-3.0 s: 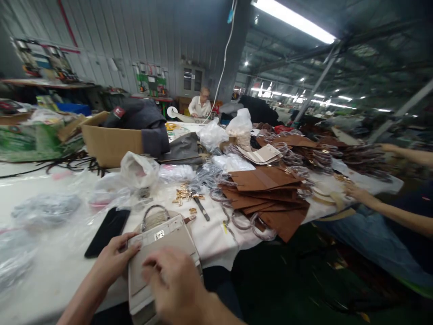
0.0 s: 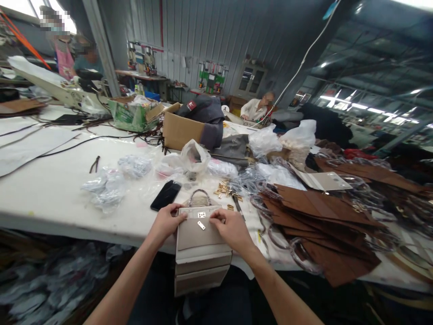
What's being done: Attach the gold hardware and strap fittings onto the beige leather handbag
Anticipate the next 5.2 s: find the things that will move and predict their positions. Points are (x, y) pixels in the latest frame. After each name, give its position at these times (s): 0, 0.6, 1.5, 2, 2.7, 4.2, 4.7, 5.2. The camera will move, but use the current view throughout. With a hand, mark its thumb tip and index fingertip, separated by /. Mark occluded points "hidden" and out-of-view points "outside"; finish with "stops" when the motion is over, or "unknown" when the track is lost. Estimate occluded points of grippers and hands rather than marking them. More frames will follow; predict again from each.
beige leather handbag: (202, 247) (201, 247) (198, 249) (197, 249) (194, 249) (194, 250) (193, 251) (193, 255)
small slotted metal plate: (201, 226) (184, 212) (180, 214) stops
right hand: (211, 220)/(210, 221) (189, 220)/(185, 215) (185, 217)/(182, 219) (180, 215)/(177, 213) (181, 213)/(177, 213) (185, 218)/(179, 217) stops

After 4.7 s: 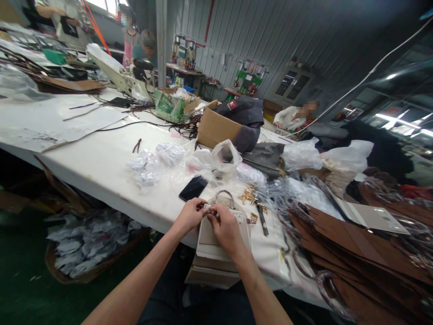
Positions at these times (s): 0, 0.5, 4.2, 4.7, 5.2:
beige leather handbag: (216, 247) (216, 251) hidden hidden (226, 244)

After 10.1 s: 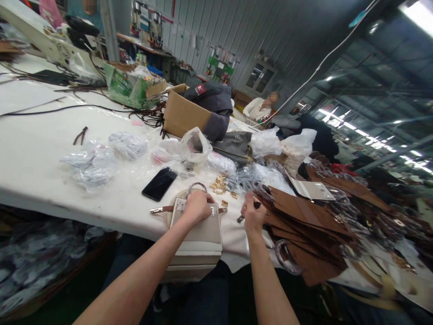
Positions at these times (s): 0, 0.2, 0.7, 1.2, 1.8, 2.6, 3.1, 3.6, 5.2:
flat dark metal tool: hidden (249, 213) (223, 205) (221, 205) (223, 204) (220, 201) (219, 197) (222, 205) (189, 201)
left hand: (211, 209)/(214, 205) (209, 210)/(214, 206) (209, 211)/(215, 207) (208, 209)/(214, 207) (208, 209)/(213, 205) (211, 212)/(214, 207) (206, 211)/(214, 208) (208, 211)/(214, 209) (178, 207)/(184, 201)

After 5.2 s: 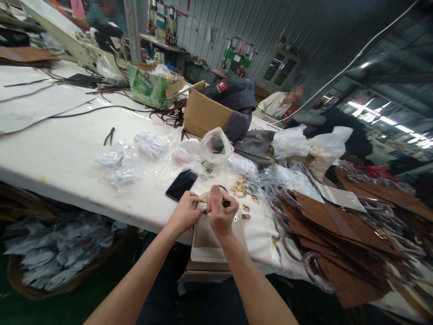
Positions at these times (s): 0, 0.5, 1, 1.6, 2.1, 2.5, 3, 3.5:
left hand: (200, 210)/(206, 203) (200, 208)/(205, 203) (201, 208)/(205, 205) (198, 210)/(203, 206) (199, 210)/(201, 210) stops
right hand: (215, 187)/(215, 206) (224, 173)/(224, 195) (236, 169)/(232, 192) (234, 164)/(231, 188) (219, 168)/(220, 190) (229, 183)/(224, 204) (219, 179)/(217, 201) unknown

